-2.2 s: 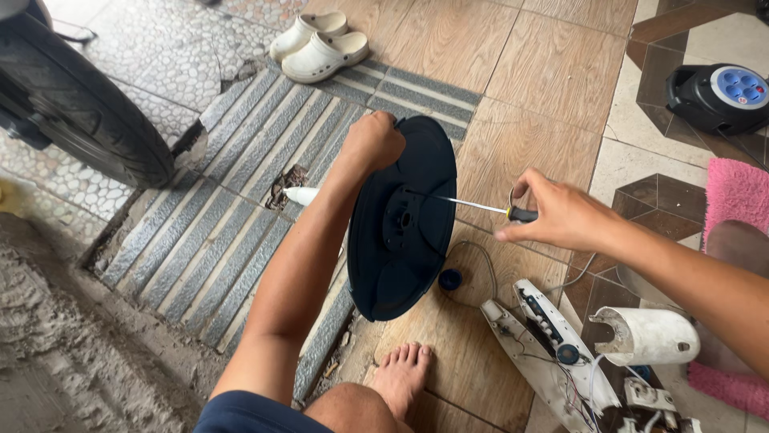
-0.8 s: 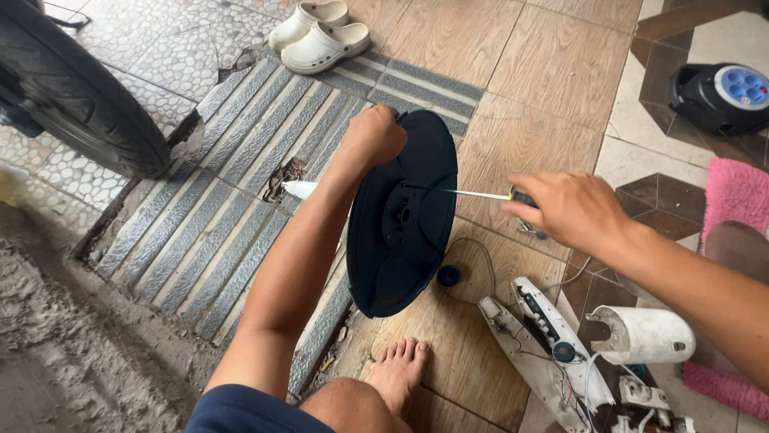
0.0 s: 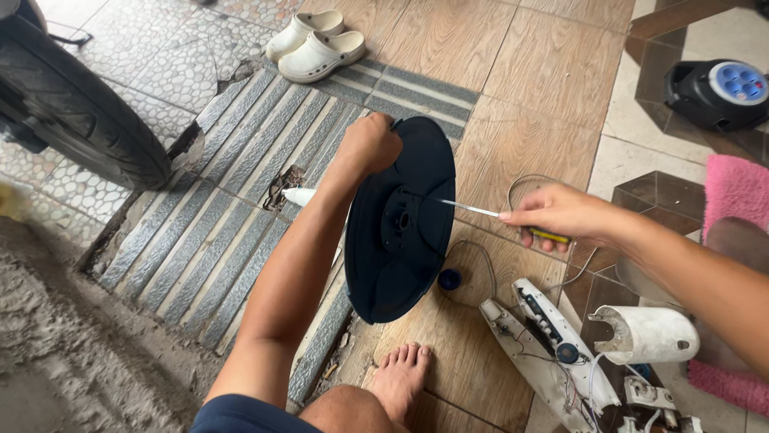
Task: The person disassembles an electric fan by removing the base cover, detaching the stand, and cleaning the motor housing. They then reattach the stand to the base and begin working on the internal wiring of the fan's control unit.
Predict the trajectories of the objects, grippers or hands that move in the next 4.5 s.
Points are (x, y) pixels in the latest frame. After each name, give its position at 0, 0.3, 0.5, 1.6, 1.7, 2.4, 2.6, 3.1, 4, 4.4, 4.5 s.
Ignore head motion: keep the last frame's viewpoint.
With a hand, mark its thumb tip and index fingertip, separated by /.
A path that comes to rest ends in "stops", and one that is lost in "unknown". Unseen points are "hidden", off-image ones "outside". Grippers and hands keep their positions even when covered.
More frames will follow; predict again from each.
screwdriver with black and yellow handle: (500, 215) (497, 208) (500, 223) (496, 218) (496, 215) (508, 218) (538, 232) (473, 230) (479, 226) (443, 193) (437, 191)
right hand: (501, 220)/(514, 235) (508, 218)/(520, 207) (501, 229)/(515, 240) (497, 226)/(506, 235) (500, 235)/(505, 210) (525, 240)/(523, 223) (528, 235)/(526, 230) (465, 246)/(469, 240) (463, 230)/(467, 228) (423, 205)/(424, 203) (420, 204)/(422, 201)

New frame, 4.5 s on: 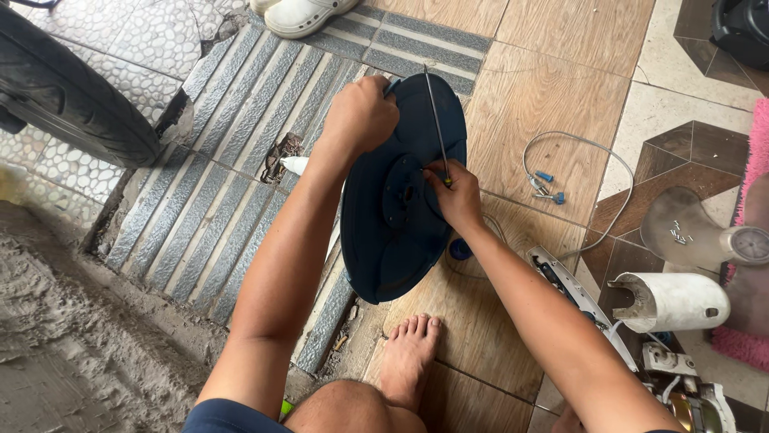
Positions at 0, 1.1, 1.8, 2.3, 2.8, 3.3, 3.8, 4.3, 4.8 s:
screwdriver with black and yellow handle: (443, 154) (434, 155) (434, 154) (434, 158) (434, 158) (431, 156) (495, 209) (499, 205) (495, 202)
right hand: (425, 170)/(426, 167) (417, 168)/(425, 169) (422, 166)/(428, 174) (420, 173)/(424, 165) (419, 171)/(424, 170) (417, 167)/(423, 171) (515, 233)/(506, 204) (520, 229)/(506, 201) (521, 228)/(505, 201)

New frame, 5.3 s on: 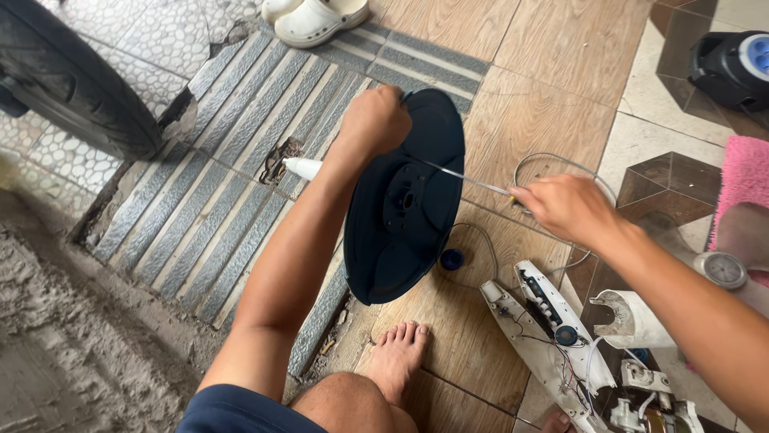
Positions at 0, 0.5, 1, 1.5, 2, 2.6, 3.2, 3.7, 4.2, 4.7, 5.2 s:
screwdriver with black and yellow handle: (499, 190) (512, 203) (512, 201) (511, 202) (510, 202) (511, 207) (494, 228) (508, 194) (508, 186) (511, 194) (514, 198)
right hand: (517, 194)/(537, 202) (532, 220)/(547, 211) (529, 215)/(544, 205) (529, 217)/(544, 207) (526, 213)/(542, 207) (526, 219)/(541, 212) (510, 248)/(524, 241) (527, 211)/(539, 198) (520, 190)/(542, 186) (516, 190)/(532, 204) (513, 190)/(524, 207)

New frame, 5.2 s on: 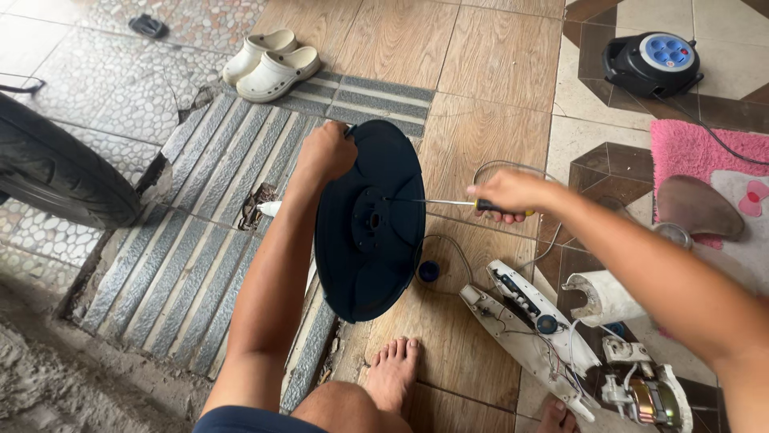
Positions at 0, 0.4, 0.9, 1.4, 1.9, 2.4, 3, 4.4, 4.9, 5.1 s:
dark round fan base with white stand: (370, 220) (372, 221) (374, 222) (373, 224) (356, 202) (356, 190) stops
screwdriver with black and yellow handle: (467, 203) (463, 216) (466, 211) (466, 203) (447, 200) (447, 188) (446, 178) (439, 191) (437, 192) (444, 201)
left hand: (350, 138)/(346, 136) (353, 139)/(348, 140) (355, 138)/(350, 141) (350, 139)/(347, 145) (344, 128)/(346, 131) (345, 124)/(347, 121) (345, 121)/(343, 119) (351, 126)/(348, 125) (355, 125)/(351, 125) (358, 129)/(353, 128)
right hand: (465, 197)/(479, 210) (470, 221)/(468, 213) (471, 221)/(472, 212) (489, 204)/(474, 198) (455, 209)/(457, 201) (455, 201)/(454, 185) (459, 185)/(461, 181) (449, 202)/(446, 187) (452, 205)/(440, 186) (452, 205)/(441, 194)

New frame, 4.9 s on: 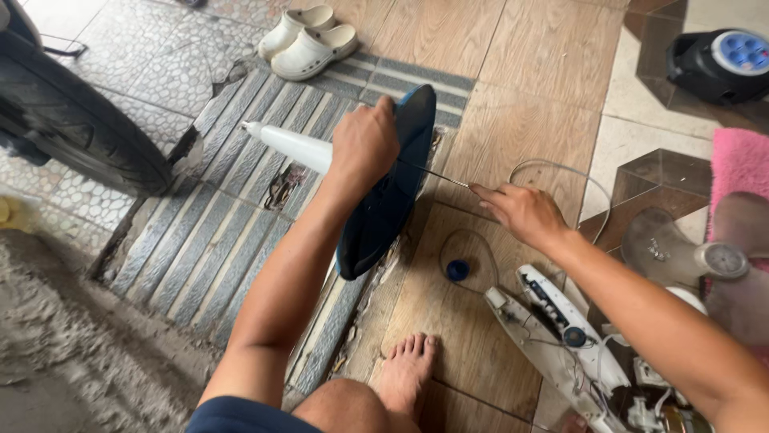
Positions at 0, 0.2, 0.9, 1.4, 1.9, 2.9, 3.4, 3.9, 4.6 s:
dark round fan base with white stand: (383, 184) (383, 183) (386, 184) (385, 186) (379, 186) (351, 207) (381, 179) (378, 190) (375, 191)
screwdriver with black and yellow handle: (467, 186) (474, 197) (471, 192) (474, 206) (479, 212) (475, 228) (460, 181) (425, 153) (411, 157)
left hand: (387, 112)/(382, 112) (390, 116)/(385, 115) (389, 115)/(386, 115) (390, 122)/(388, 124) (401, 105)/(363, 127) (331, 140)/(316, 149) (337, 166)/(319, 124) (358, 130)/(338, 111) (364, 124)/(340, 126)
right hand: (483, 202)/(472, 181) (483, 203)/(471, 189) (481, 212)/(473, 193) (481, 202)/(466, 200) (490, 226)/(484, 230) (474, 233)/(480, 229) (436, 195)/(434, 190) (401, 176)/(400, 172) (388, 177)/(388, 175)

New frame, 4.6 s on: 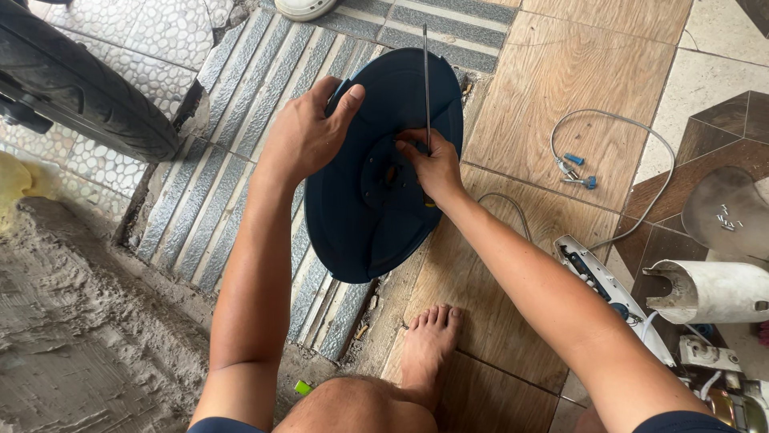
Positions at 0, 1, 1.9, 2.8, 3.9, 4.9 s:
screwdriver with black and yellow handle: (428, 118) (409, 120) (505, 160) (488, 177) (496, 170) (501, 162)
left hand: (362, 88)/(338, 89) (365, 86)/(346, 101) (364, 83)/(339, 90) (349, 84)/(343, 79) (349, 85)/(344, 79) (359, 80)/(352, 83)
right hand: (401, 144)/(401, 140) (395, 143)/(402, 139) (512, 186)/(504, 155) (514, 203)/(496, 176) (512, 172)/(536, 180) (522, 183)/(538, 153)

